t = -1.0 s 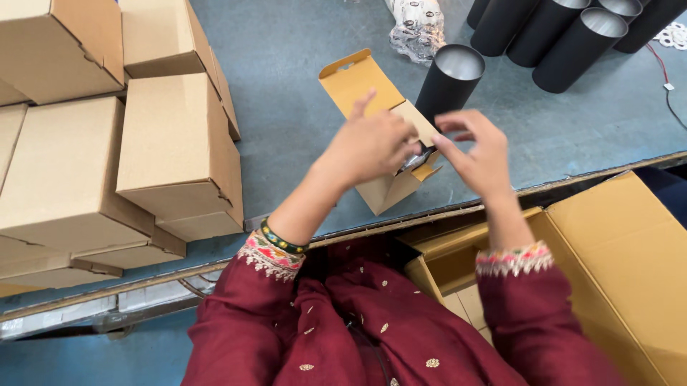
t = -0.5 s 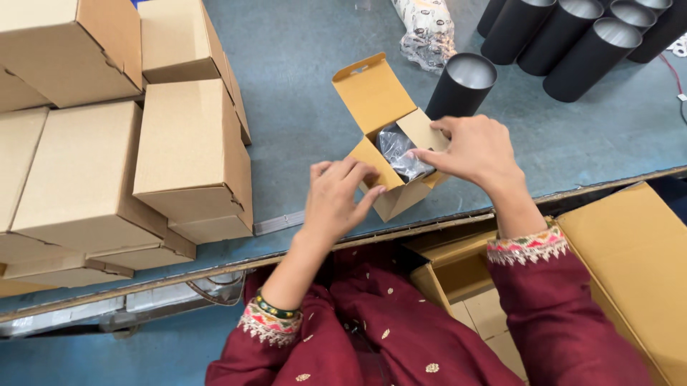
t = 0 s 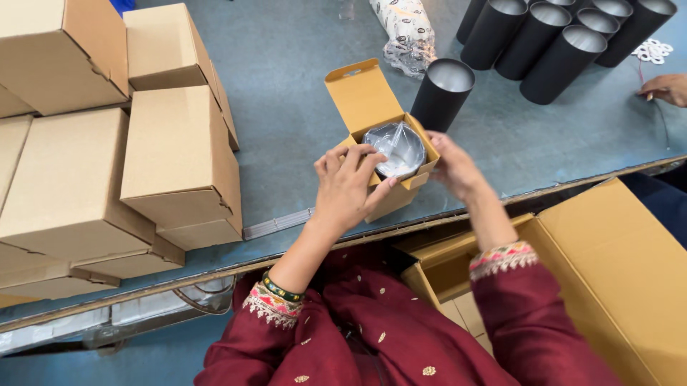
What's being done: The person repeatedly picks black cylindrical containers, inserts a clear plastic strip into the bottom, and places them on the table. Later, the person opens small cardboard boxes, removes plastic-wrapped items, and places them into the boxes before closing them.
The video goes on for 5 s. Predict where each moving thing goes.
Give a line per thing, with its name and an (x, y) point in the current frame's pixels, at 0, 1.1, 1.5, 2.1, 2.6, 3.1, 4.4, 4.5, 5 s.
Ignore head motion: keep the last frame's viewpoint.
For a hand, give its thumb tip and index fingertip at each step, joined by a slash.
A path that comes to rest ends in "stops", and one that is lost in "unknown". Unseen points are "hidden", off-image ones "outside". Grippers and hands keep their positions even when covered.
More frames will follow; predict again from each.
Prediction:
small cardboard box: (386, 166) (385, 181) (388, 178) (383, 184) (384, 182) (387, 180) (384, 172) stops
black cylindrical container: (394, 150) (394, 150) (387, 151) (387, 140) (504, 66) (580, 74) (459, 127) stops
clear plastic bag: (394, 149) (392, 181) (377, 167) (348, 158) (396, 125) (418, 126) hidden hidden hidden
left hand: (394, 180)/(383, 158) (369, 149)/(361, 119) (397, 192)/(369, 127) (384, 197)/(346, 129) (390, 202)/(354, 120) (384, 143)/(398, 121) (368, 141)/(356, 112) (366, 143)/(366, 118) (380, 182)/(384, 159)
right hand: (436, 137)/(423, 133) (406, 164)/(411, 161) (406, 168)/(401, 163) (402, 164)/(399, 158) (565, 33)/(572, 16) (633, 52)/(637, 41) (400, 140)/(397, 122) (399, 138)/(399, 123) (408, 135)/(400, 127)

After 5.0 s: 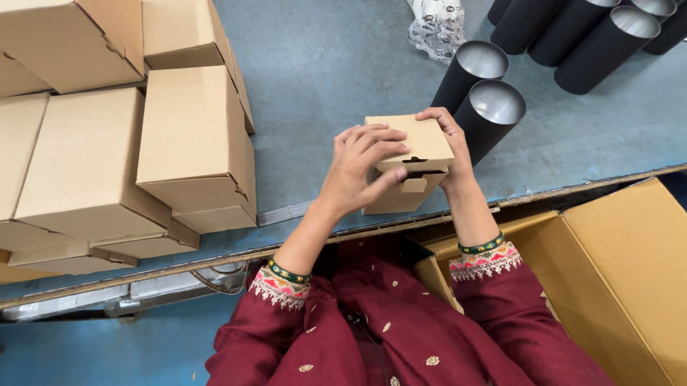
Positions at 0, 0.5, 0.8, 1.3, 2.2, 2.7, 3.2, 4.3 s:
small cardboard box: (406, 166) (404, 163) (403, 163) (402, 163) (403, 161) (404, 161) (405, 148) outside
left hand: (399, 175)/(404, 151) (395, 169)/(406, 166) (394, 165)/(407, 163) (393, 167)/(407, 163) (401, 177)/(407, 163) (411, 195)/(407, 166) (417, 167)/(414, 151) (342, 209)/(335, 191)
right hand: (430, 125)/(422, 116) (435, 167)/(425, 133) (402, 184)/(410, 146) (399, 187)/(407, 148) (408, 182)/(406, 155) (409, 179)/(406, 155) (418, 158)/(417, 139) outside

